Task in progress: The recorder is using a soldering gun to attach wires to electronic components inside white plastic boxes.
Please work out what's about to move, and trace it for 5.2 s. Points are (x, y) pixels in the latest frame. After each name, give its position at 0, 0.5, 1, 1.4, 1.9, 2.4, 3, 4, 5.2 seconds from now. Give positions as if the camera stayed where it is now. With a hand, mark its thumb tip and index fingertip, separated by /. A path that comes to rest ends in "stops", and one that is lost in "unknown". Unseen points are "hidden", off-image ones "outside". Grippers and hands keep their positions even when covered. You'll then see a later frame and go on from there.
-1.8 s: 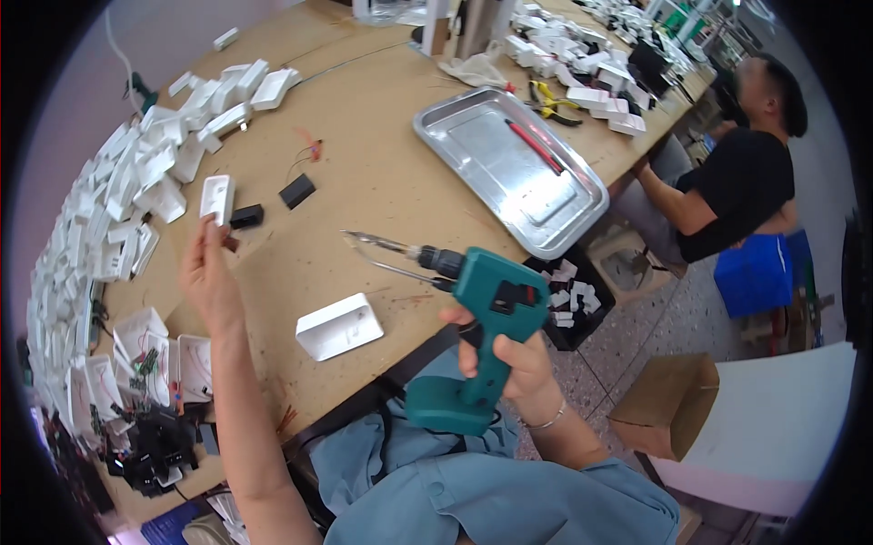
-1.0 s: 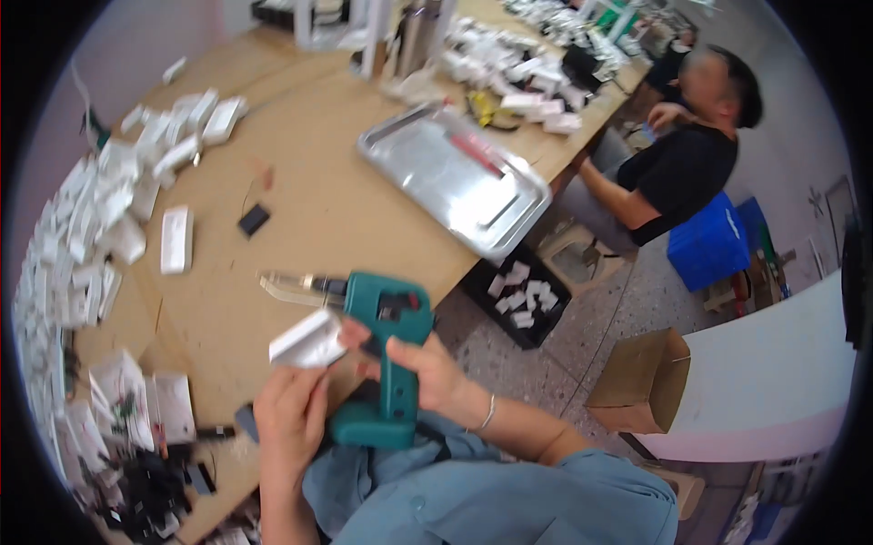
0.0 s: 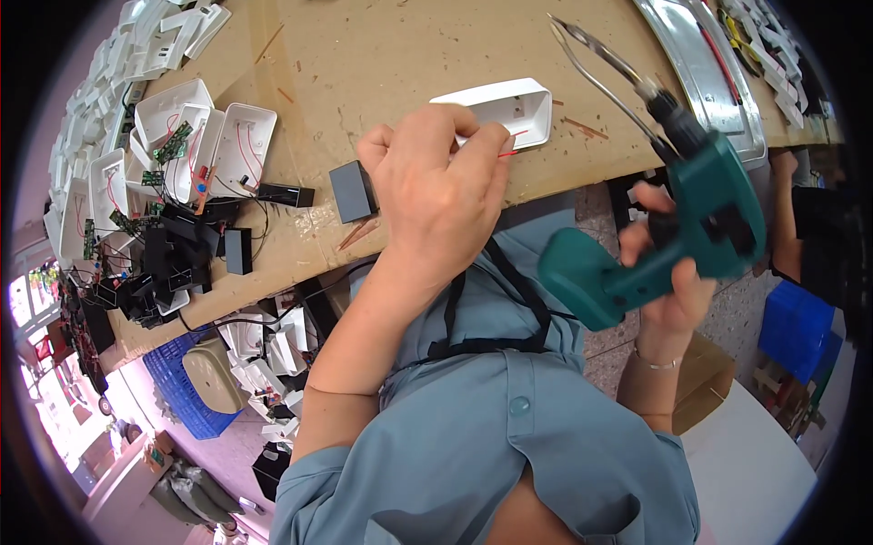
green soldering gun: (707, 218) (666, 277) (657, 261) (655, 250) (656, 245) (653, 248) (658, 254) (655, 252) (685, 277)
left hand: (494, 154)/(494, 141) (498, 124)/(498, 115) (499, 120)/(496, 114) (499, 120)/(494, 115) (501, 119)/(497, 113) (496, 125)/(491, 126) (497, 124)/(492, 124) (497, 124)/(491, 121) (526, 193)/(542, 176)
right hand: (695, 265)/(669, 175) (635, 322)/(651, 248) (620, 306)/(639, 236) (614, 296)/(636, 231) (615, 293)/(636, 239) (611, 296)/(631, 243) (613, 301)/(641, 232) (611, 300)/(640, 234) (658, 317)/(672, 243)

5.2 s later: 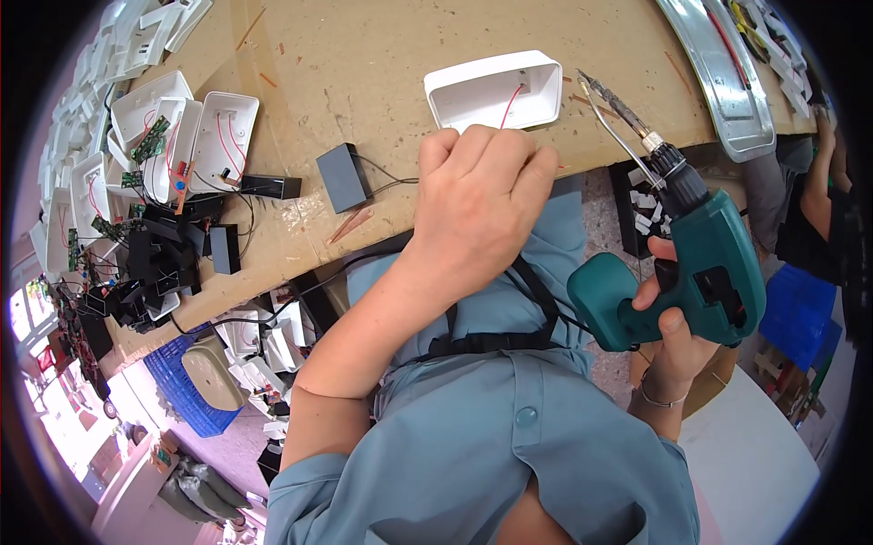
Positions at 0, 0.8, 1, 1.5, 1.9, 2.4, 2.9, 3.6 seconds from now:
green soldering gun: (703, 270) (696, 287) (684, 277) (678, 250) (674, 237) (672, 232) (669, 236) (668, 243)
left hand: (531, 177)/(548, 159) (507, 118)/(504, 109) (504, 106)/(498, 97) (503, 92)/(499, 82) (500, 96)/(494, 90) (498, 98)/(492, 93) (500, 97)/(496, 90) (504, 91)/(501, 84)
right hand: (676, 313)/(687, 232) (660, 328)/(678, 245) (646, 323)/(664, 241) (636, 299)/(652, 224) (625, 286)/(645, 216) (623, 281)/(643, 221) (618, 287)/(638, 232) (614, 291)/(642, 223)

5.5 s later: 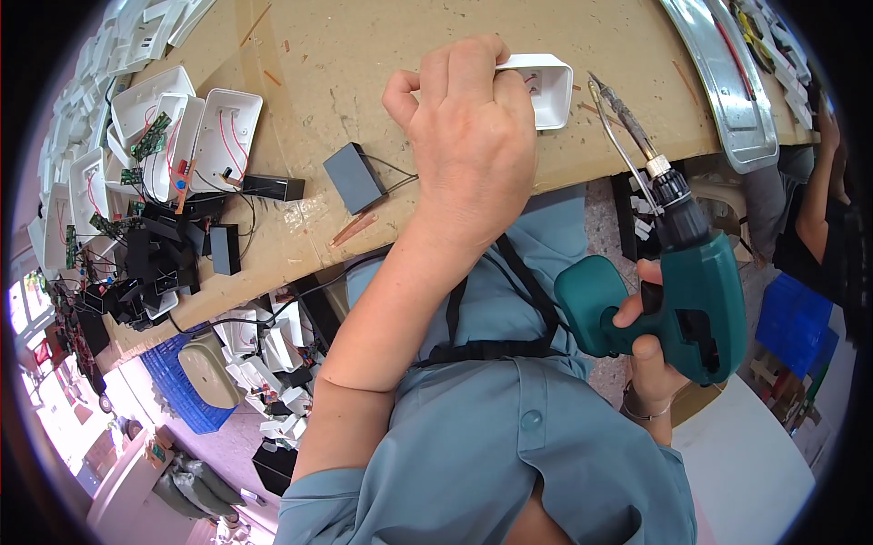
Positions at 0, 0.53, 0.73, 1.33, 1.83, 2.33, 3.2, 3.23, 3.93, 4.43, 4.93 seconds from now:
green soldering gun: (696, 302) (715, 286) (718, 285) (682, 187) (648, 132) (662, 111) (710, 167) (713, 167) (722, 176) (718, 164) (664, 141)
white plastic box: (514, 90) (509, 95) (505, 90) (512, 100) (511, 96) (333, 61) (318, 31) stops
white plastic box: hidden hidden hidden hidden outside outside (550, 79) (552, 87) (542, 74) stops
black battery holder with wired circuit board: (355, 177) (343, 177) (343, 177) (349, 169) (355, 165) (360, 161) (334, 175) stops
left hand: (515, 97)/(510, 88) (495, 146)/(503, 58) (506, 149)/(495, 50) (470, 183)/(449, 105) (459, 129)/(457, 64) (294, 87)/(273, 37) (521, 58)/(528, 21) (531, 73)/(538, 35) outside outside (510, 100)/(505, 89)
right hand: (639, 342)/(663, 259) (676, 321)/(700, 243) (675, 318)/(704, 241) (700, 218)/(642, 137) (675, 151)/(604, 93) (690, 143)/(616, 71) (723, 200)/(681, 129) (724, 202)/(683, 131) (730, 214)/(694, 145) (730, 201)/(682, 127) (688, 165)/(621, 100)

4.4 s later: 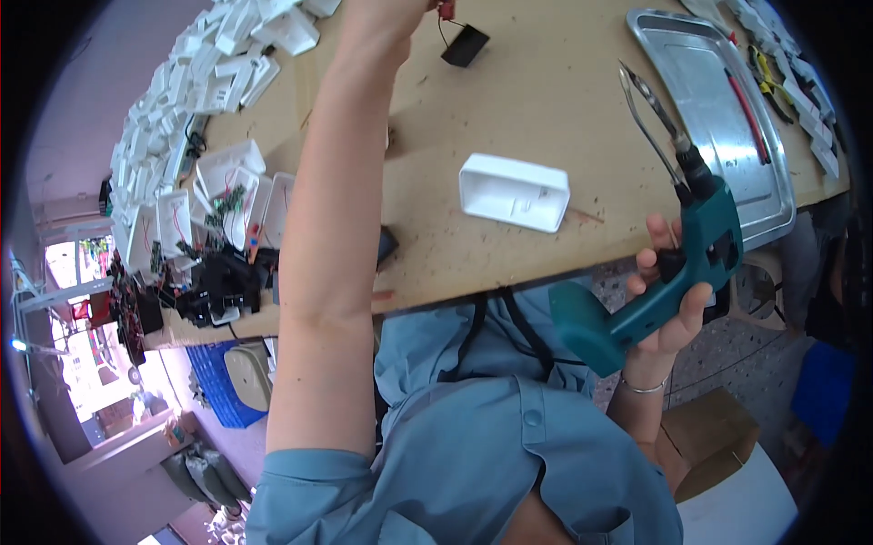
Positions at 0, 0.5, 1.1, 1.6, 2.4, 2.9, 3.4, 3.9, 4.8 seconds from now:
green soldering gun: (701, 252) (630, 240) (631, 253) (629, 251) (628, 237) (628, 229) (663, 388) (631, 368) (633, 336)
black battery holder with wired circuit board: (465, 45) hidden hidden hidden (398, 240) (401, 237) (399, 239) (403, 236) (404, 235)
left hand: outside (473, 226)/(474, 214) (532, 260)/(531, 248) (516, 252)/(518, 243) (520, 244)/(516, 233) (520, 225)/(519, 212) (509, 197)/(505, 189) (516, 190)/(510, 183) (519, 184)/(516, 175)
right hand: (707, 290)/(671, 214) (643, 267)/(599, 198) (663, 298)/(603, 222) (658, 294)/(597, 213) unknown

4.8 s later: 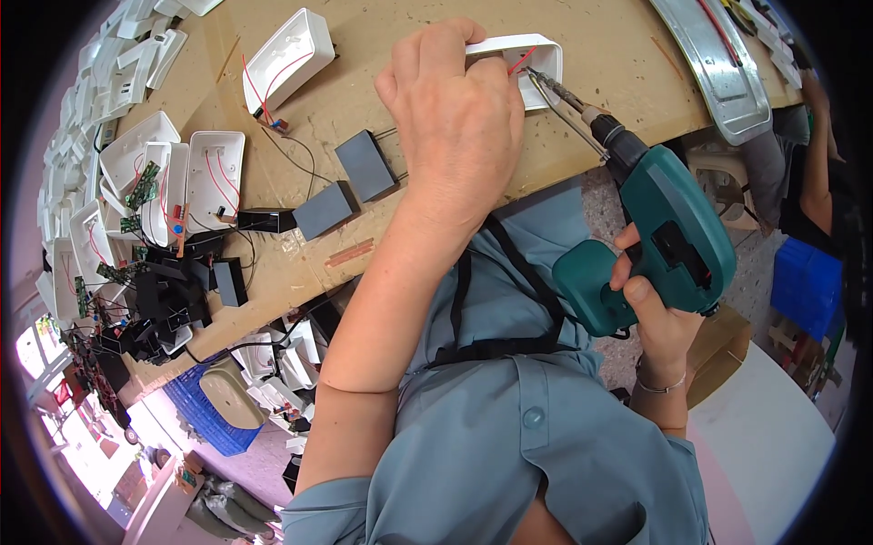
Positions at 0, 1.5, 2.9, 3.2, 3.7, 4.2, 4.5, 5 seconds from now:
green soldering gun: (671, 229) (672, 228) (711, 192) (658, 124) (647, 108) (735, 242) (706, 251) (688, 222)
left hand: (503, 78)/(497, 67) (498, 81)/(488, 80) (516, 108)/(523, 93) (519, 117)/(526, 99) (518, 118)/(525, 106) (501, 76)/(495, 67) stops
right hand: (629, 280)/(645, 219) (623, 281)/(647, 219) (743, 246)/(669, 143) (702, 157)/(608, 84) (687, 134)/(594, 74) (719, 310)/(702, 200) (677, 308)/(681, 216) (648, 275)/(662, 197)

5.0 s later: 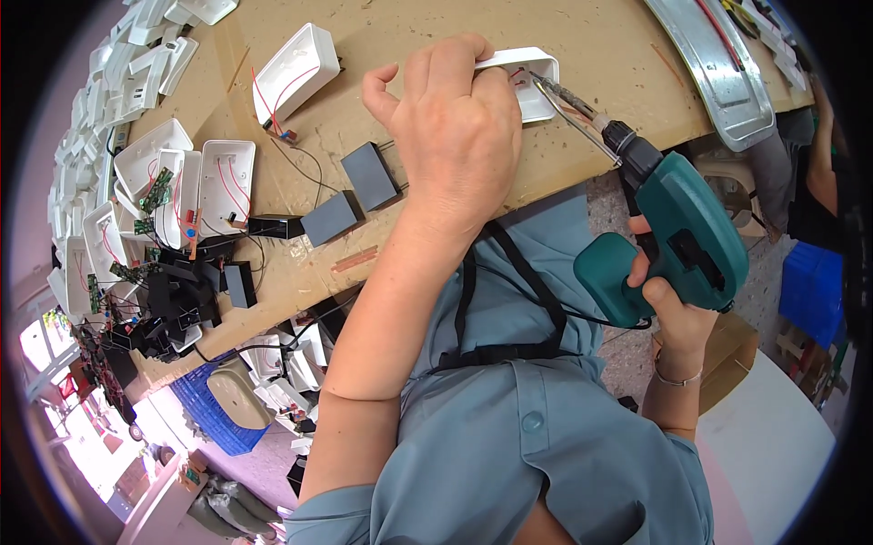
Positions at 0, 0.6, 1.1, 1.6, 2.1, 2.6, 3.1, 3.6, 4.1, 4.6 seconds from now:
right hand: (645, 283)/(662, 205) (631, 268)/(653, 208) (633, 269)/(654, 219) (629, 277)/(652, 210) (626, 277)/(653, 209) (627, 271)/(648, 221) (624, 276)/(649, 209) (626, 280)/(652, 209) (623, 276)/(649, 209) (631, 296)/(661, 218)

